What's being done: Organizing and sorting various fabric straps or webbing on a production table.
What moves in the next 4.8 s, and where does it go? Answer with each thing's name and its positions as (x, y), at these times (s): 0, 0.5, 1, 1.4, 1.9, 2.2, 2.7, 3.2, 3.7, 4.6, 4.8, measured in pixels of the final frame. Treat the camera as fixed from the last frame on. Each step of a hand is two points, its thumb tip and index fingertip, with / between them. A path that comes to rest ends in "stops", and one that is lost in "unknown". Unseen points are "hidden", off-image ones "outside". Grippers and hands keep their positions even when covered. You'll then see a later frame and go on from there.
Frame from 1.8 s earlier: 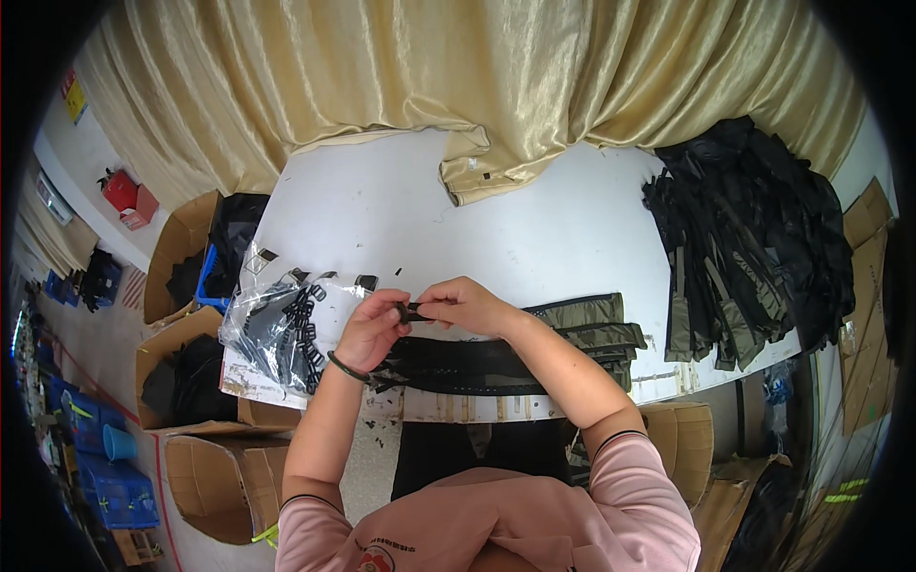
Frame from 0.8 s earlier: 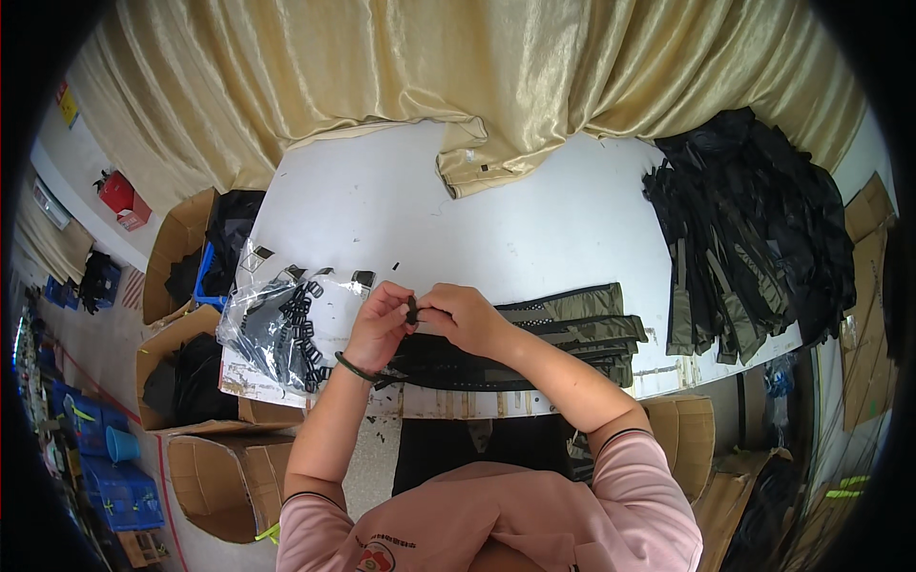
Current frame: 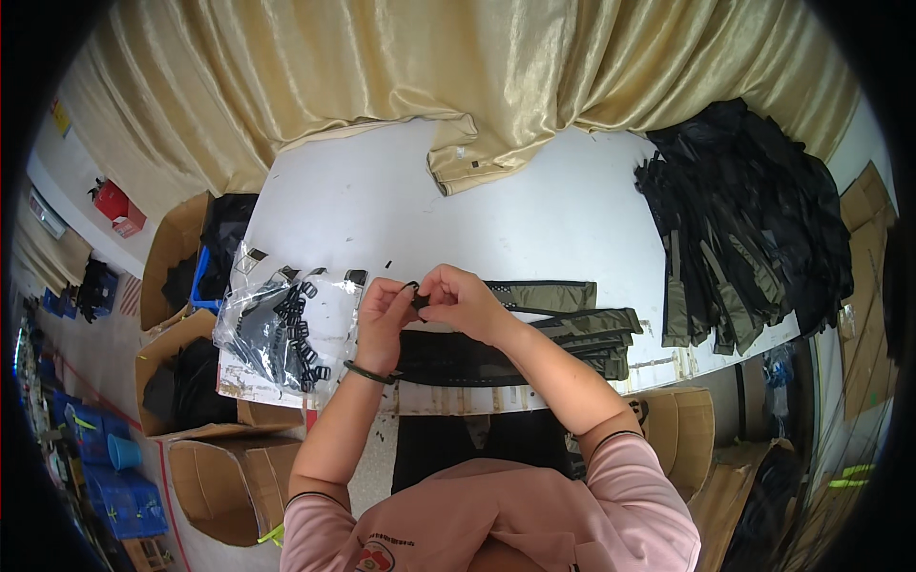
olive and black mesh shoulder strap: hidden hidden hidden hidden (512, 333) (516, 330) (522, 339) (513, 342) (519, 339) (537, 339) (537, 340)
small black plastic buckle: (418, 299) (423, 298) (424, 296) (426, 305) (388, 278) stops
small black plastic buckle: hidden hidden hidden hidden hidden hidden hidden hidden (304, 341) (415, 351) (424, 354)
left hand: (408, 291)/(408, 293) (429, 314)/(421, 297) (435, 311)/(427, 294) (433, 311)/(426, 298) (414, 340)/(409, 320) (409, 347)/(408, 336) (399, 356)/(401, 341) (405, 352)/(408, 354) (311, 355)/(299, 342) (411, 358)/(410, 344) (417, 360)/(420, 339)
right hand: (426, 315)/(426, 299) (427, 302)/(439, 287) (433, 267)/(432, 271) (431, 291)/(432, 301) (455, 344)/(457, 336) (458, 336)/(457, 328) (454, 341)/(454, 339) (416, 361)/(414, 348) (420, 363)/(418, 359) (437, 349)/(432, 350) (437, 355)/(433, 358)

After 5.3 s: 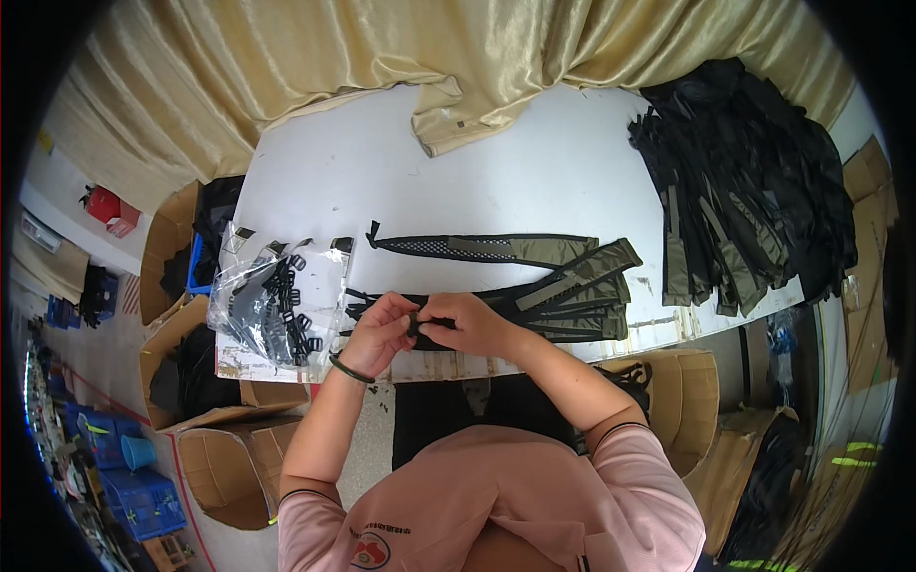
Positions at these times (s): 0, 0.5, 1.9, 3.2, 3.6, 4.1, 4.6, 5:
olive and black mesh shoulder strap: (530, 296) (529, 297) (526, 274) (505, 265) (497, 265) stops
olive and black mesh shoulder strap: hidden hidden hidden hidden (490, 304) (504, 301) (503, 300) (515, 301)
small black plastic buckle: (414, 323) (415, 315) (440, 301) (382, 248) (384, 277) stops
small black plastic buckle: hidden hidden hidden hidden hidden hidden (302, 311) (385, 307)
left hand: (411, 321)/(414, 309) (412, 313)/(413, 302) (437, 317)/(434, 303) (400, 260)/(385, 238) (394, 317)/(395, 309) (335, 303)/(337, 307) (307, 320)/(297, 312) (371, 300)/(377, 296)
right hand: (428, 334)/(424, 327) (429, 331)/(424, 316) (439, 316)/(453, 303) (459, 283)/(458, 274) (474, 303)/(473, 295) (421, 326)/(413, 310) (413, 322)/(408, 319) (410, 311)/(405, 310)

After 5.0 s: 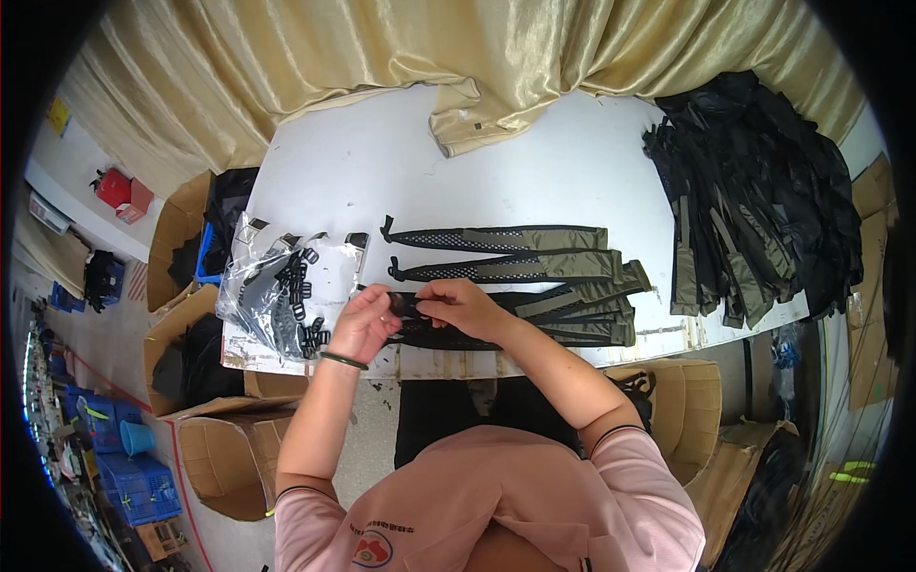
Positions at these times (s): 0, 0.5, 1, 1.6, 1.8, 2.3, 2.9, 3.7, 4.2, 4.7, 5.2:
olive and black mesh shoulder strap: (527, 303) (534, 302) (534, 301) (535, 299) (536, 299) (537, 294) (541, 283) (541, 281) stops
olive and black mesh shoulder strap: hidden hidden hidden hidden hidden hidden hidden hidden (499, 310) (509, 307) (518, 313)
small black plastic buckle: (396, 305) (416, 310) (420, 310) (426, 311) (428, 309) (433, 299) (448, 297) (415, 251) hidden hidden hidden
left hand: (384, 296)/(390, 293) (403, 295)/(415, 297) (413, 295)/(419, 297) (420, 305)/(426, 304) (423, 299)/(429, 300) (431, 291)/(429, 294) (445, 316)/(437, 302) (414, 271)/(400, 254) (394, 315)/(391, 312) (395, 321)/(395, 313) (366, 309)/(361, 306)
right hand: (421, 309)/(417, 308) (433, 316)/(427, 319) (437, 318)/(437, 312) (441, 317)/(442, 309) (443, 314)/(439, 302) (448, 315)/(446, 305) (449, 311)/(459, 294) (476, 256)/(483, 252) (487, 312)/(487, 293) (434, 317)/(429, 306) (425, 331)/(423, 325)

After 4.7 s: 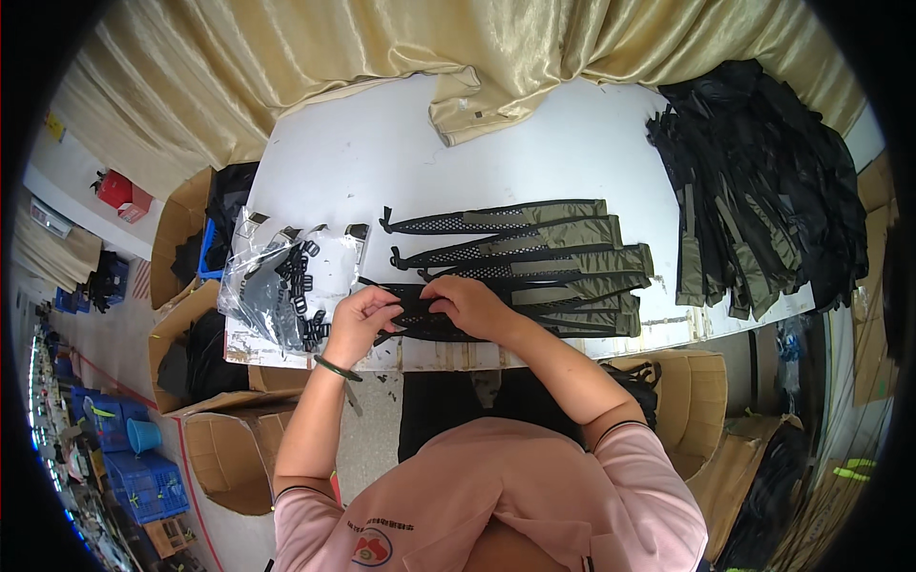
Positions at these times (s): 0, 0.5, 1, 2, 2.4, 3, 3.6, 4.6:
olive and black mesh shoulder strap: (512, 297) (522, 303) (531, 302) (537, 299) (538, 301) (538, 296) (537, 290) (540, 288)
small black plastic buckle: hidden hidden (378, 302) (418, 302) (418, 299) (417, 299) (429, 299) (440, 299)
left hand: (397, 312)/(397, 304) (368, 301)/(363, 297) (379, 305)/(377, 298) (415, 316)/(412, 305) (415, 314)/(411, 304) (412, 308)/(407, 295) (422, 294)/(418, 296) (439, 321)/(432, 308)
right hand: (436, 308)/(432, 297) (427, 322)/(425, 316) (415, 315)/(413, 319) (427, 310)/(423, 315) (428, 307)/(424, 309) (436, 314)/(431, 304) (441, 323)/(444, 307) (452, 316)/(454, 294)

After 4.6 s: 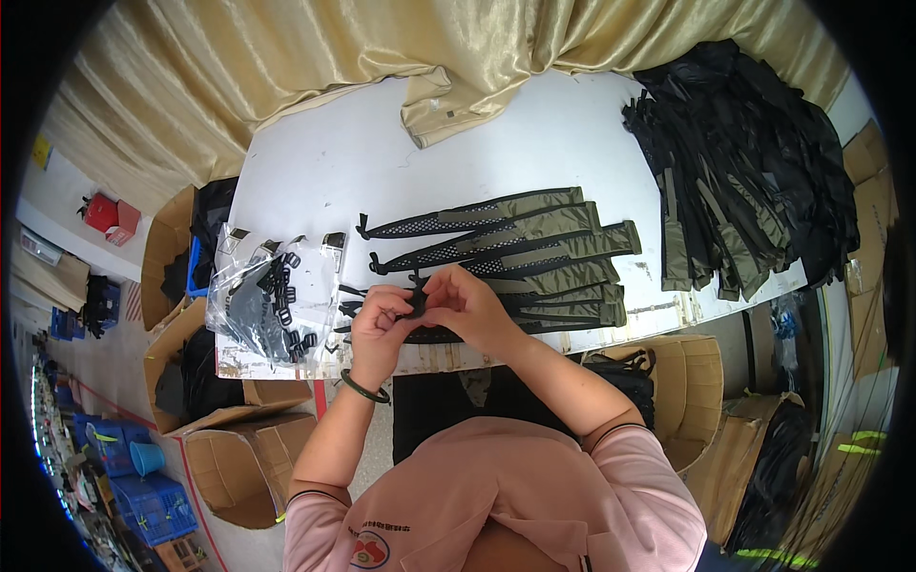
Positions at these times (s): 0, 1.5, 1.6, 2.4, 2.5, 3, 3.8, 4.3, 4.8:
olive and black mesh shoulder strap: (518, 283) (536, 273) (535, 273) (526, 273) (526, 273) (519, 275) (525, 240) stops
left hand: (418, 323)/(409, 311) (435, 310)/(426, 294) (436, 312)/(428, 295) (385, 313)/(387, 294) (384, 314)/(385, 294) (387, 308)/(378, 301) (389, 324)/(389, 318) (311, 341)/(306, 328) (312, 348)/(306, 339)
right hand: (429, 318)/(430, 295) (443, 286)/(437, 281) (446, 291)/(440, 284) (480, 313)/(479, 290) (480, 305)/(477, 282) (483, 284)/(483, 278) (424, 322)/(416, 305) (398, 326)/(394, 319) (399, 319)/(400, 315)

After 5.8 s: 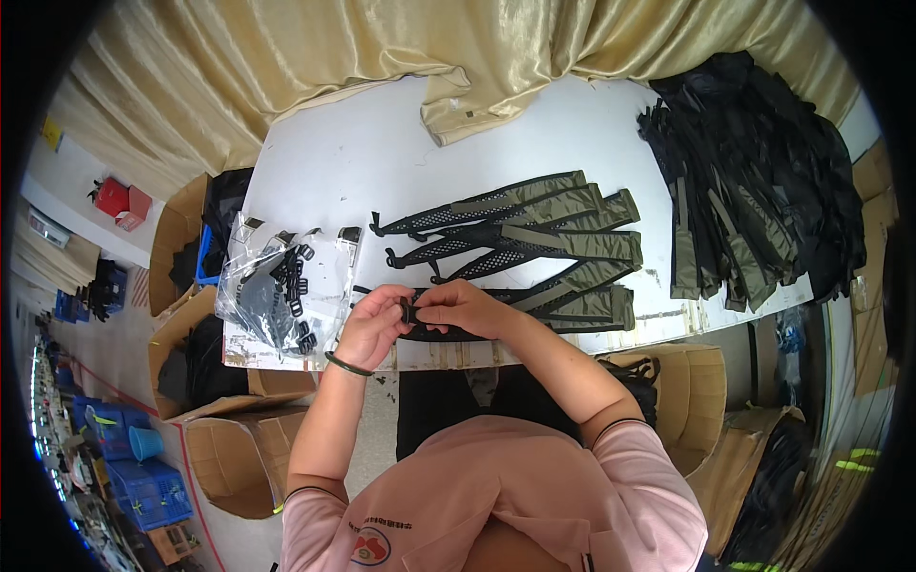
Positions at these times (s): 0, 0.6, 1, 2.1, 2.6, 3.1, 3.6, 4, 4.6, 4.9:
olive and black mesh shoulder strap: (527, 297) (527, 297) (529, 295) (529, 294) (529, 293) (531, 291) (533, 274) stops
small black plastic buckle: (406, 310) (416, 318) (419, 325) (420, 313) (422, 312) (427, 308) (433, 296) (436, 295) (434, 307) (433, 312)
left hand: (399, 310)/(407, 292) (409, 314)/(417, 297) (413, 317)/(423, 304) (412, 313)/(424, 293) (413, 306)/(418, 292) (417, 304)/(419, 284) (425, 291)/(423, 292) (428, 294)/(421, 294) (443, 323)/(434, 302) (440, 326)/(440, 312)
right hand: (423, 317)/(420, 324) (431, 327)/(433, 330) (435, 336)/(435, 333) (429, 327)/(429, 315) (438, 322)/(435, 313) (443, 324)/(427, 301) (443, 315)/(441, 309) (438, 318)/(452, 301) (446, 308)/(450, 291) (447, 302)/(448, 298)

